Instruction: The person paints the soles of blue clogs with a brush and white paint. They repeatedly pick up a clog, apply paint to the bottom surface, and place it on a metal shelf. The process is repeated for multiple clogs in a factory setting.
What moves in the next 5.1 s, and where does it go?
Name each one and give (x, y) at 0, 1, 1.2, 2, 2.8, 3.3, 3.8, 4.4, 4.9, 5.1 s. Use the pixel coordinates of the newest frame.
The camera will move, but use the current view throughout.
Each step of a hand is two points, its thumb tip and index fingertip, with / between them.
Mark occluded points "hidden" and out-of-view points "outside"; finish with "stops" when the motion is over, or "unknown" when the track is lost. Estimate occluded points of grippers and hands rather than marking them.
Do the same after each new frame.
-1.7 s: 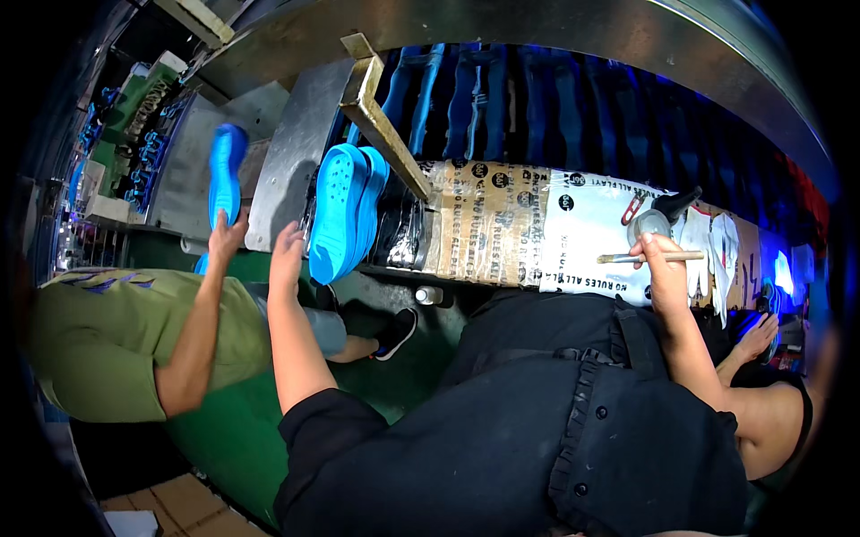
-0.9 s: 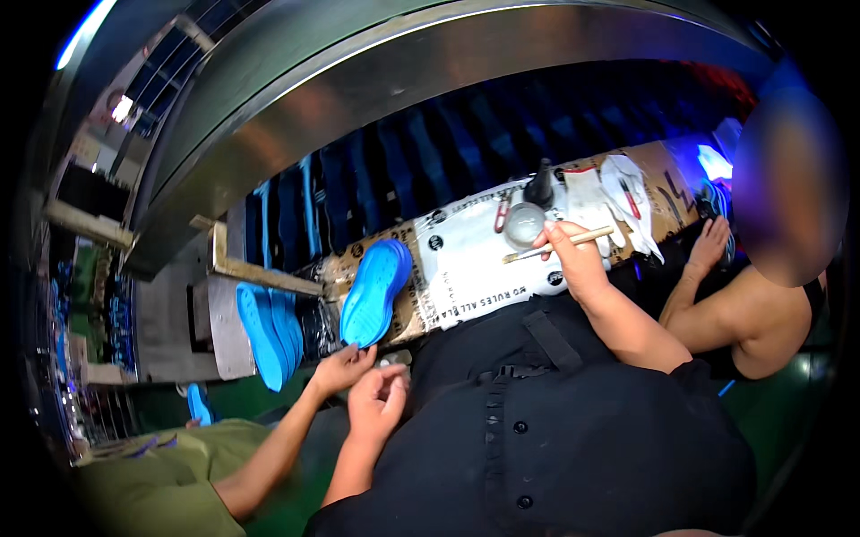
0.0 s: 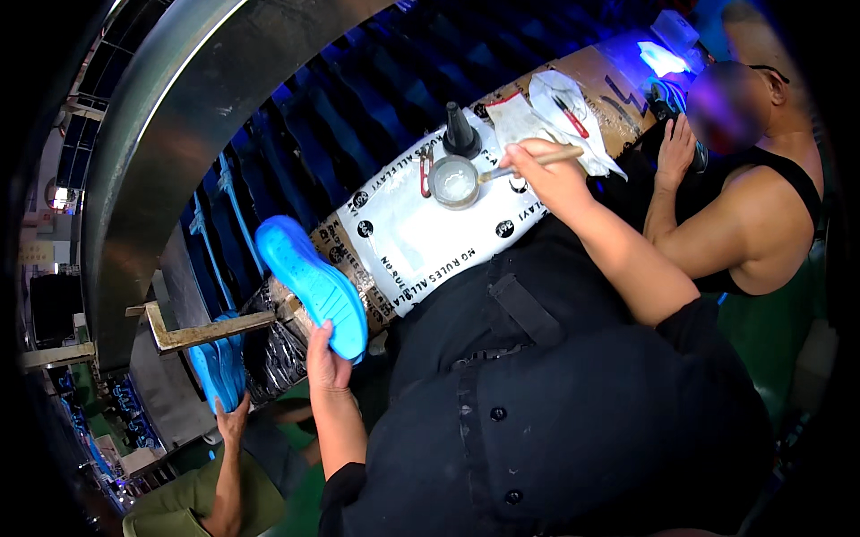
wooden-handled paintbrush: (532, 162) (505, 164) (481, 226) (465, 245) (469, 257) (466, 260) (460, 259) (549, 212) (603, 210) (595, 205)
blue clog sole: (313, 285) (298, 258) (301, 239) (314, 231) (305, 244) (307, 245) (313, 242) (299, 249) hidden hidden
left hand: (329, 322)/(331, 302) (362, 279)/(343, 267) (376, 267)/(348, 250) (382, 274)/(349, 254) (383, 280)/(355, 263) (386, 282)/(357, 266) (387, 284)/(358, 267) (334, 334)/(309, 262) unknown
right hand: (510, 151)/(506, 167) (500, 140)/(483, 162) (449, 224)/(453, 234) (430, 249)/(443, 248) (435, 258)/(446, 263) (430, 265)/(446, 260) (423, 266)/(437, 263) (524, 198)/(522, 218) (589, 192)/(576, 207) (578, 190)/(568, 205)

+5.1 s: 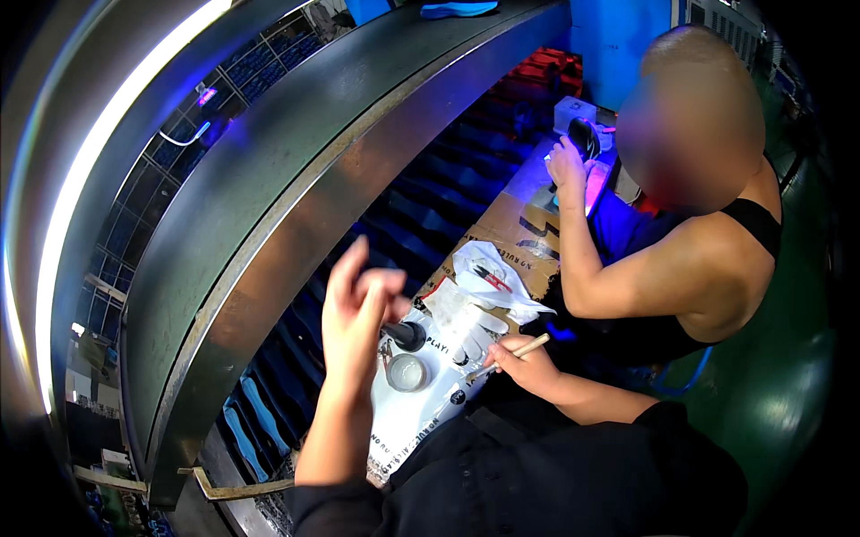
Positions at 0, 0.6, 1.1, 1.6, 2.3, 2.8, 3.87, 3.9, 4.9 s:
wooden-handled paintbrush: (511, 356) (450, 379) (440, 380) (406, 411) (412, 413) (404, 424) (406, 428) (403, 429) (494, 364)
blue clog sole: hidden (342, 463) (313, 434) (315, 396) (315, 399) (308, 407) (305, 415) (305, 414) (389, 24)
left hand: (384, 284)/(362, 246) (354, 492)/(345, 486) (352, 456)/(334, 445) (366, 433)/(342, 422) (370, 438)/(341, 425) (368, 438)/(342, 432) (367, 440)/(344, 436) (367, 440)/(345, 436) (306, 82)/(341, 91)
right hand: (490, 352)/(489, 364) (430, 373)/(432, 387) (432, 362)/(434, 381) (387, 412)/(401, 416) (394, 413)/(408, 414) (388, 424)/(398, 424) (394, 431)/(401, 424) (393, 433)/(400, 426) (475, 356)/(475, 369)

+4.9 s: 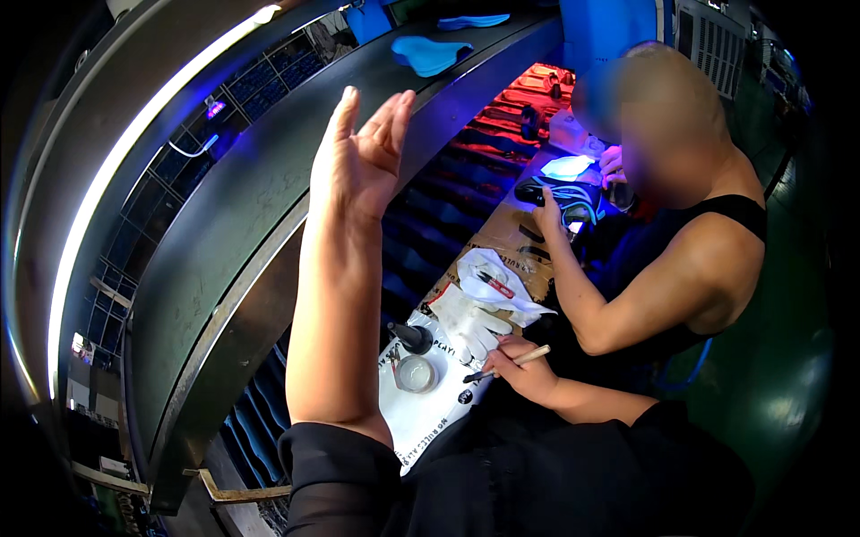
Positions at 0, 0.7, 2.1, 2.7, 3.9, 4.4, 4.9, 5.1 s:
wooden-handled paintbrush: (508, 364) (479, 363) (423, 370) stops
blue clog sole: (473, 21) (473, 21) (473, 21) (473, 21) (495, 14) (486, 18) stops
left hand: (350, 91)/(377, 101) (156, 364)/(139, 362) (150, 370)/(144, 366) (159, 374)/(152, 371) (137, 407)/(138, 414) unknown
right hand: (490, 356)/(489, 369) (474, 364)/(473, 365) (444, 354)/(439, 361) (481, 349)/(484, 352) (515, 24)/(524, 17) (504, 25)/(505, 18) (518, 17)/(520, 19) (527, 14)/(528, 18)

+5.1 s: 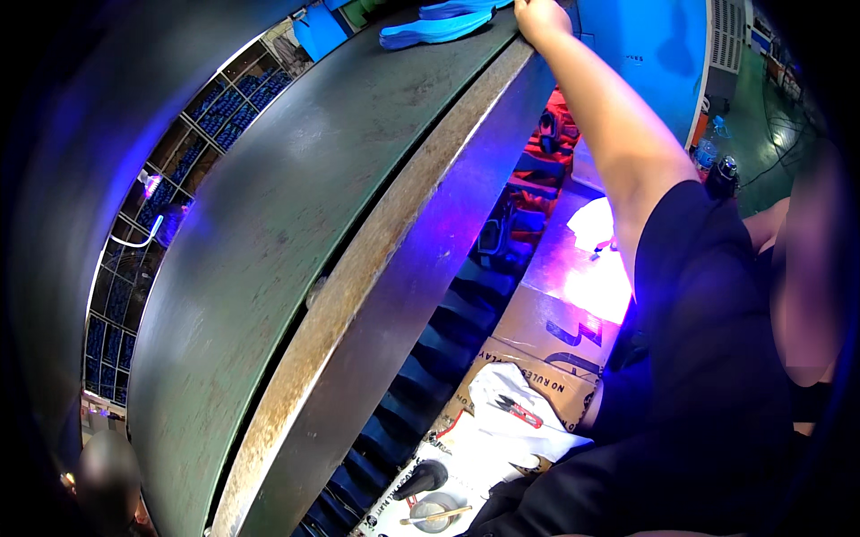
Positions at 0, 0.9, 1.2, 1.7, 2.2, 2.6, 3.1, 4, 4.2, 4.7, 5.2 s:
left hand: outside outside/(168, 536) outside outside outside outside outside outside outside outside outside
right hand: outside/(523, 1) (501, 483)/(490, 484) (545, 496)/(548, 500) (533, 515)/(545, 512) (539, 508)/(545, 503) (538, 497)/(542, 490) (528, 433)/(530, 423) (565, 481)/(565, 483) (561, 490)/(564, 491) (554, 504)/(562, 505) (641, 502)/(651, 473)

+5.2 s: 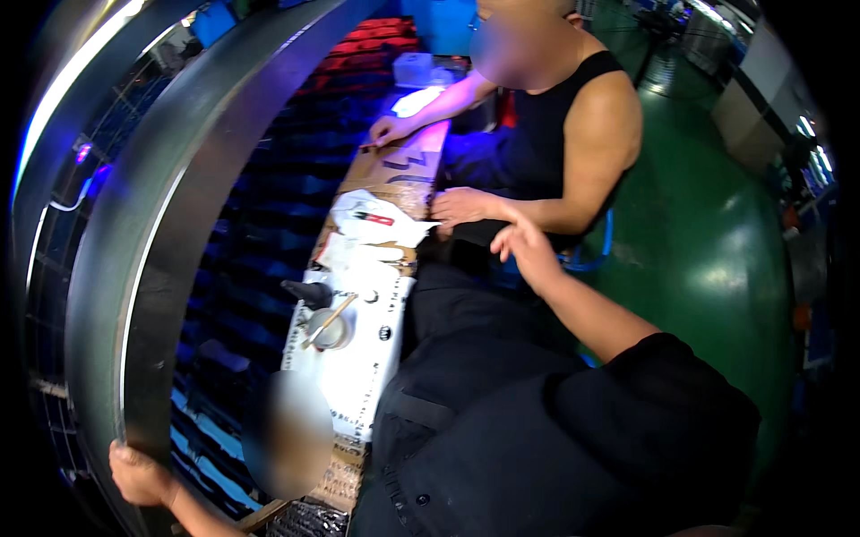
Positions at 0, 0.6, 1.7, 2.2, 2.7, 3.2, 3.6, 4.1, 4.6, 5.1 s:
right hand: (505, 233)/(499, 209) (462, 283)/(457, 294) (440, 300)/(447, 316) (439, 303)/(442, 315) (440, 318)/(440, 322) stops

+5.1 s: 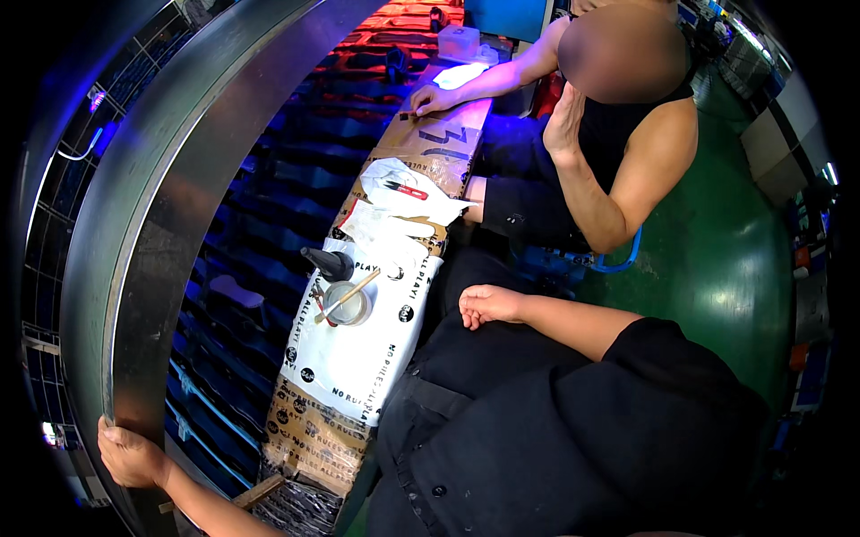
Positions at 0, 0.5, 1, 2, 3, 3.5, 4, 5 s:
left hand: (106, 427)/(101, 418) (106, 427)/(100, 417) (107, 427)/(100, 417) (107, 415)/(111, 423) (107, 422)/(101, 416) (108, 437)/(102, 426) (106, 418)/(101, 407) (110, 400)/(110, 406)
right hand: (463, 304)/(464, 314) (464, 313)/(461, 316) (464, 300)/(454, 308) (816, 175)/(797, 169) (482, 279)/(493, 291) (460, 292)/(476, 301) (472, 290)/(489, 295) (470, 296)/(486, 298)

